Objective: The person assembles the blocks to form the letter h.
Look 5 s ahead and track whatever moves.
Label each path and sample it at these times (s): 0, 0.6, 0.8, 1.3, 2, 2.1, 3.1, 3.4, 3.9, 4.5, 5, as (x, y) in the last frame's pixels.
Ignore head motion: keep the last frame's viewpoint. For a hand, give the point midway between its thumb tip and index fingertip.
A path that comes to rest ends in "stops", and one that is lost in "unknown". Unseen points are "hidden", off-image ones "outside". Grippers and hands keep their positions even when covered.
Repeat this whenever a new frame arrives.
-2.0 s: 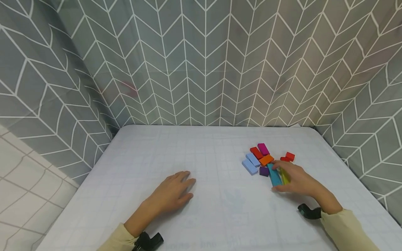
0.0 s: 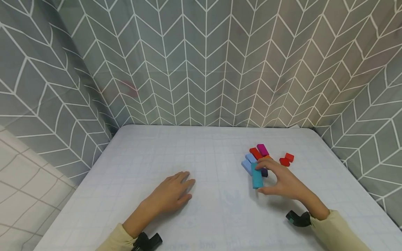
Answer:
long teal block: (257, 176) (249, 177) (245, 178) (235, 183) (224, 190) (223, 192) (217, 196) stops
right hand: (256, 181) (248, 183) (244, 185) (233, 190) (222, 198) (221, 199) (215, 204) (214, 204) (214, 203) (228, 191) (245, 183)

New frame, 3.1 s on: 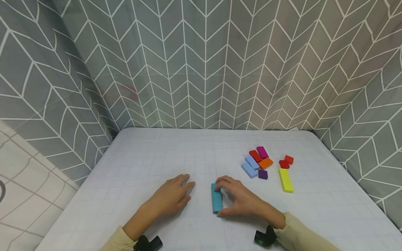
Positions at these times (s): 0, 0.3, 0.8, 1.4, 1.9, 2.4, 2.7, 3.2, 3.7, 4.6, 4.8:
left hand: (191, 193) (191, 193) (193, 193) (212, 208) (215, 213) stops
right hand: (214, 205) (213, 206) (213, 205) (228, 193) (245, 184) (260, 178) (265, 175) (276, 175) (279, 180) (286, 189) (286, 188)

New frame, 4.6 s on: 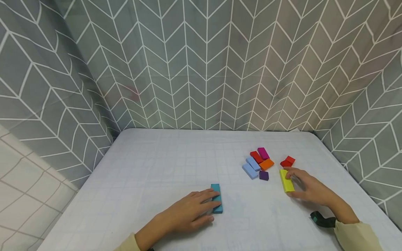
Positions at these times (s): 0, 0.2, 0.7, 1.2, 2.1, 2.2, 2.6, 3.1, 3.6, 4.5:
long yellow block: (286, 181) (287, 180) (286, 181) (288, 179) (286, 175) (286, 174) (281, 172) (271, 170) (260, 167) (241, 164)
right hand: (287, 190) (288, 189) (287, 188) (288, 185) (286, 181) (285, 181) (281, 179) (271, 176) (259, 172) (240, 169)

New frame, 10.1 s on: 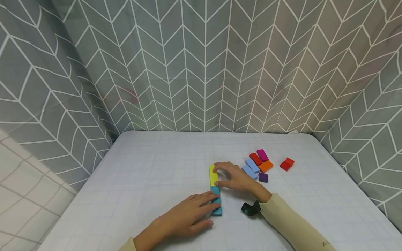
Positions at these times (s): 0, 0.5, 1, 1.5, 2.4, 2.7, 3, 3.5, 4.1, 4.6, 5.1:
light blue block: (249, 172) (249, 172) (249, 172) (249, 172) (249, 174) (248, 174) (242, 171) (229, 163) (219, 161) (214, 161) (213, 160)
left hand: (217, 216) (217, 217) (216, 212) (213, 199) (219, 195) unknown

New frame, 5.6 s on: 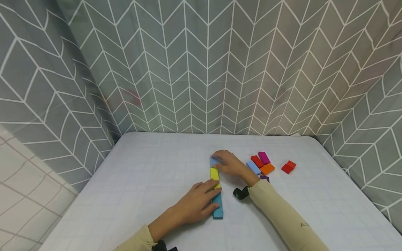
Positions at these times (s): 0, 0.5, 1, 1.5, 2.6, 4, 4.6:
right hand: (211, 162) (212, 162) (212, 163) (213, 164) (215, 165) (245, 167) (252, 169)

